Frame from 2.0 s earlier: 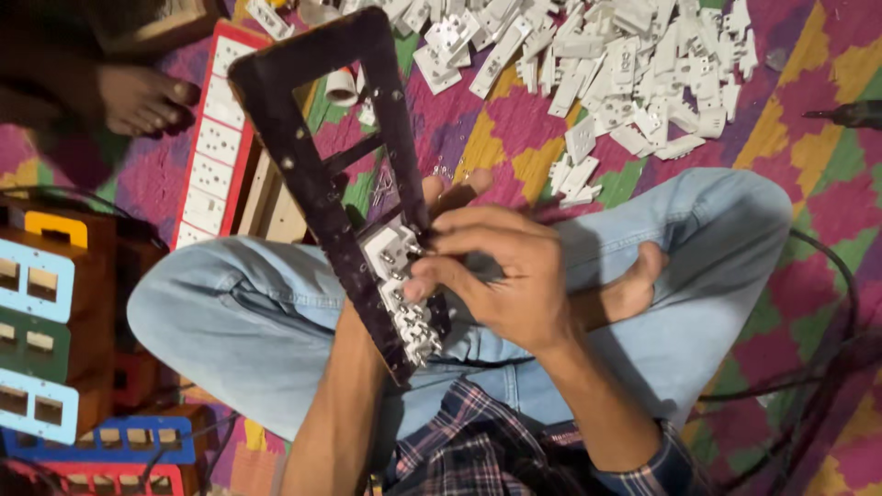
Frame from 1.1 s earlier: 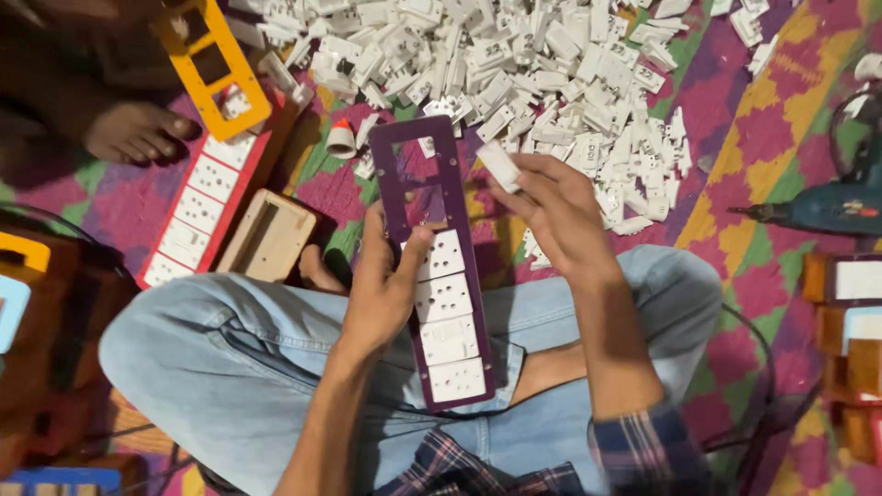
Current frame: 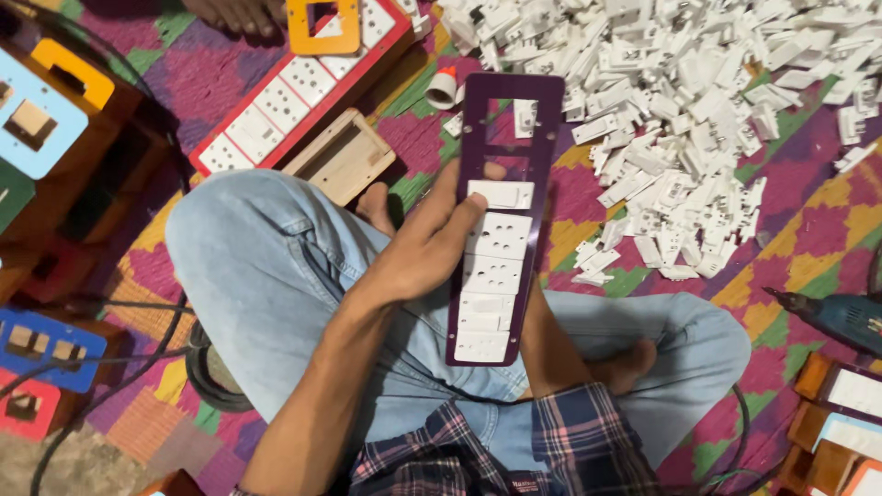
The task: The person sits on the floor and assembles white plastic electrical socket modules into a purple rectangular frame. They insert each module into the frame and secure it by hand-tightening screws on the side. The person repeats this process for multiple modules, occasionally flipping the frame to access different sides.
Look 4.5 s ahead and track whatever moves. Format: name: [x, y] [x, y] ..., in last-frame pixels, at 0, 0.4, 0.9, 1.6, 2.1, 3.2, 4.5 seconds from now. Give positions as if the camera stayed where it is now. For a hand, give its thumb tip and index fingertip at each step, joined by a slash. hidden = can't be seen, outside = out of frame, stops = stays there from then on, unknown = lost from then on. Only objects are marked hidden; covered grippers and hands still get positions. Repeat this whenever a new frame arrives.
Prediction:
purple rectangular switchboard frame: [502, 223] [527, 226] [531, 233] [530, 252] [480, 186] [473, 237] [461, 230]
white switch module: [500, 194] [530, 205] [538, 213] [535, 223] [476, 156] [483, 231] [467, 220]
left hand: [481, 200]/[496, 167] [499, 221]/[491, 174] [515, 221]/[528, 182] [520, 240]/[514, 198] [443, 169]/[457, 148] [486, 199]/[536, 203] [463, 190]/[524, 186]
right hand: [471, 220]/[465, 204] [484, 203]/[480, 193] [612, 218]/[626, 212] [527, 233]/[536, 225] [551, 193]/[547, 181] [516, 248]/[557, 235] [494, 237]/[512, 219]

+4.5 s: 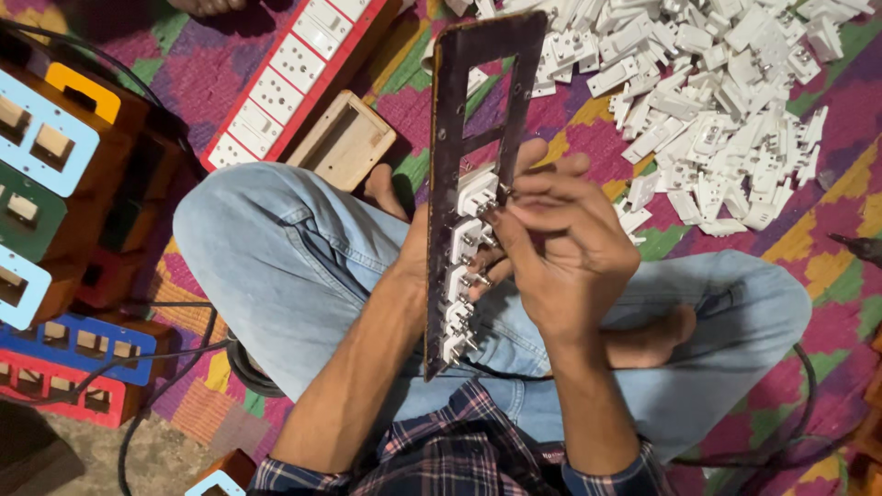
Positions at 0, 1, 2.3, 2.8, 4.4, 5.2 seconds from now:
purple rectangular switchboard frame: [471, 204] [488, 213] [623, 297] [618, 337] [538, 332] [391, 213]
white switch module: [477, 193] [501, 200] [588, 297] [631, 332] [544, 351] [391, 195]
left hand: [468, 162]/[536, 150] [497, 177]/[547, 170] [592, 256]/[612, 254] [646, 309]/[661, 321] [592, 327]/[621, 352] [364, 161]/[410, 174]
right hand: [503, 208]/[519, 187] [529, 217]/[542, 197] [614, 289]/[634, 279] [675, 350]/[733, 346] [856, 312]/outside [495, 184]/[492, 173]

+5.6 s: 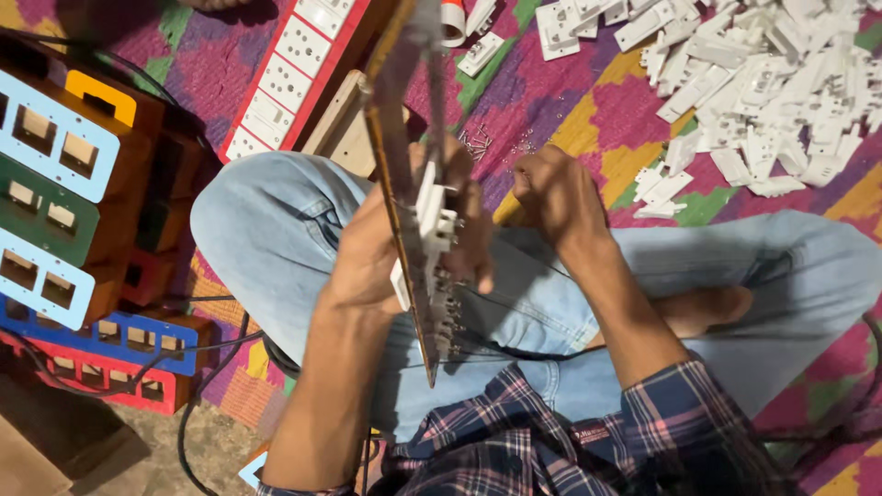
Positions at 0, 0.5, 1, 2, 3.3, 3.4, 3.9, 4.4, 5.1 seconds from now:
purple rectangular switchboard frame: [418, 193] [445, 203] [473, 214] [456, 211] [483, 163] [494, 170] [507, 184] [531, 190] [494, 183]
white switch module: [434, 209] [453, 229] [479, 233] [462, 226] [484, 153] [500, 154] [513, 155] [535, 164] [495, 147]
white switch module: hidden hidden hidden hidden hidden hidden [619, 68] [567, 133] [489, 116]
left hand: [413, 184]/[449, 183] [433, 140]/[505, 174] [474, 185]/[509, 162] [449, 191]/[498, 157] [465, 134]/[481, 117] [482, 138]/[477, 93] [505, 136]/[500, 118] [537, 168]/[530, 101] [459, 131]/[473, 103]
right hand: [510, 167]/[513, 157] [538, 234]/[593, 207] [530, 223]/[573, 212] [493, 214]/[510, 196] [618, 78]/[661, 43] [623, 63]/[646, 62] [594, 72]/[645, 26] [569, 136]/[579, 108] [569, 81]/[575, 71]

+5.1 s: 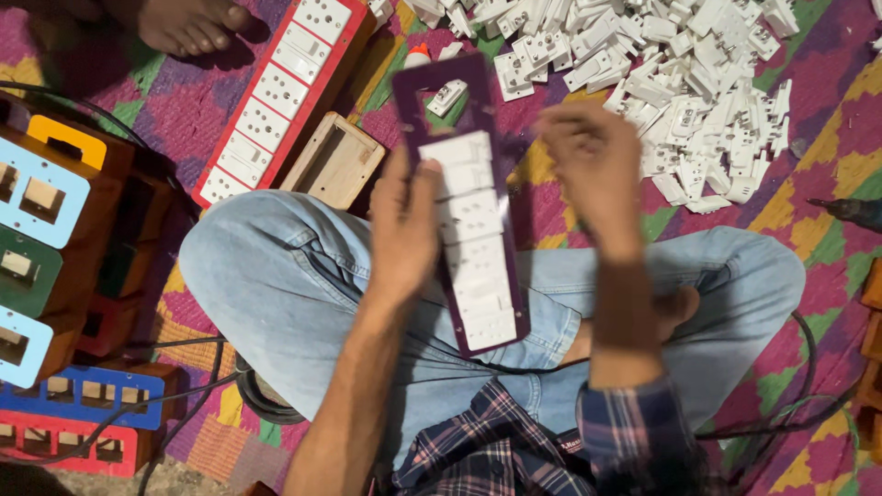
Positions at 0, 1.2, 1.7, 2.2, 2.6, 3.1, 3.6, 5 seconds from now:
purple rectangular switchboard frame: [466, 211] [511, 229] [525, 233] [461, 219] [423, 235] [423, 253] [437, 249] [447, 252]
white switch module: [464, 178] [508, 211] [527, 219] [458, 204] [418, 222] [425, 258] [440, 251] [451, 256]
white switch module: [458, 150] [513, 182] [534, 189] [451, 174] [410, 184] [428, 227] [443, 221] [457, 226]
left hand: [432, 164]/[442, 139] [483, 207]/[497, 190] [501, 211]/[526, 183] [417, 172]/[431, 143] [376, 177]/[421, 139] [389, 161]/[498, 176] [411, 174]/[498, 173] [435, 205]/[492, 172]
right hand: [526, 119]/[530, 110] [525, 203]/[528, 187] [513, 212]/[518, 193] [547, 167]/[542, 151] [516, 187]/[515, 177] [493, 234]/[509, 204] [481, 220]/[486, 200] [480, 224]/[537, 190]

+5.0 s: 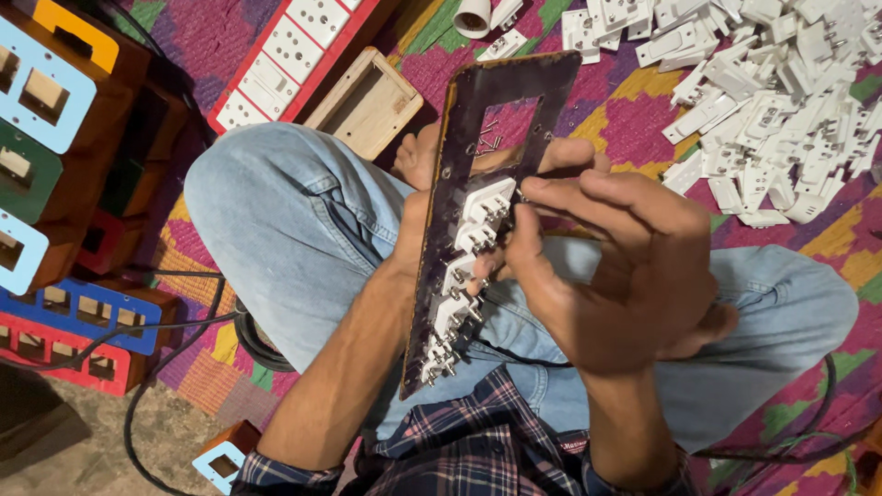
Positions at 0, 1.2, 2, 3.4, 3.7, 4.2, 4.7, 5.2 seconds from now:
purple rectangular switchboard frame: [475, 227] [459, 225] [456, 240] [497, 255] [500, 256] [489, 264] [525, 261] [534, 251]
white switch module: [478, 233] [462, 236] [457, 240] [506, 238] [507, 248] [490, 257] [524, 246] [530, 233]
white switch module: [491, 201] [473, 201] [466, 210] [517, 205] [518, 218] [499, 227] [535, 207] [542, 198]
left hand: [472, 174]/[538, 147] [453, 171]/[520, 185] [459, 164]/[549, 156] [516, 187]/[554, 167] [522, 183]/[563, 172] [505, 199]/[549, 168] [513, 183]/[543, 164] [518, 183]/[545, 166]
right hand: [521, 204]/[603, 176] [488, 228]/[518, 217] [492, 229]/[505, 209] [554, 196]/[572, 172] [553, 220]/[590, 182] [559, 225]/[588, 201] [570, 219]/[556, 196] [578, 212]/[556, 190]

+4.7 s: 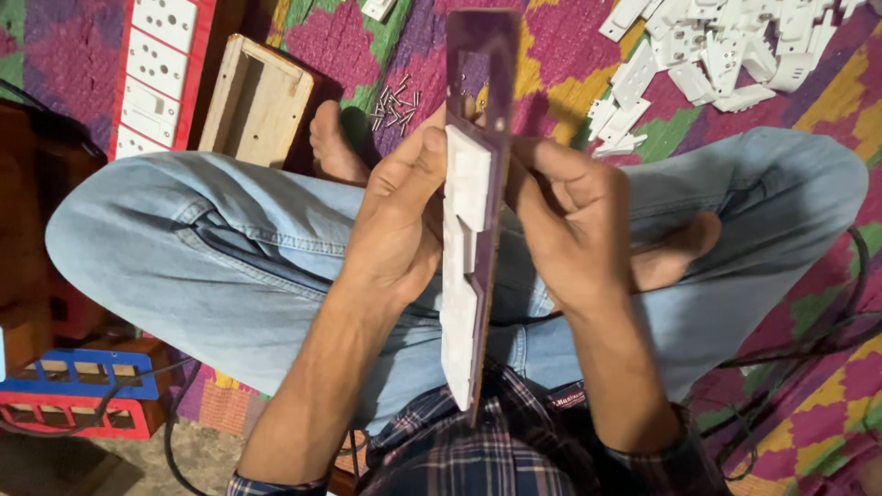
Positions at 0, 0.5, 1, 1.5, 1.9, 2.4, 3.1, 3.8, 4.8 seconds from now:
purple rectangular switchboard frame: [475, 220] [484, 207] [423, 217] [401, 207] [417, 212] [426, 216] [424, 213] [444, 196] [514, 188]
white switch module: [470, 204] [475, 188] [420, 203] [412, 203] [423, 229] [432, 225] [430, 217] [430, 158] [520, 158]
white switch module: [471, 158] [477, 146] [417, 163] [411, 163] [428, 192] [440, 190] [434, 181] [423, 121] [521, 122]
white square socket module: hidden hidden hidden hidden hidden hidden hidden [672, 28] [490, 72]
left hand: [435, 139]/[470, 107] [442, 138]/[474, 108] [377, 152]/[422, 121] [386, 158]/[460, 107] [397, 150]/[503, 133] [413, 148]/[504, 131] [403, 144]/[483, 107] [378, 94]/[426, 90] [489, 94]/[487, 26]
right hand: [510, 162]/[489, 141] [517, 152]/[488, 134] [489, 66]/[493, 43] [490, 66]/[488, 45] [499, 184]/[543, 150] [476, 170]/[487, 157] [439, 184]/[445, 162] [627, 38]/[666, 1] [507, 55]/outside

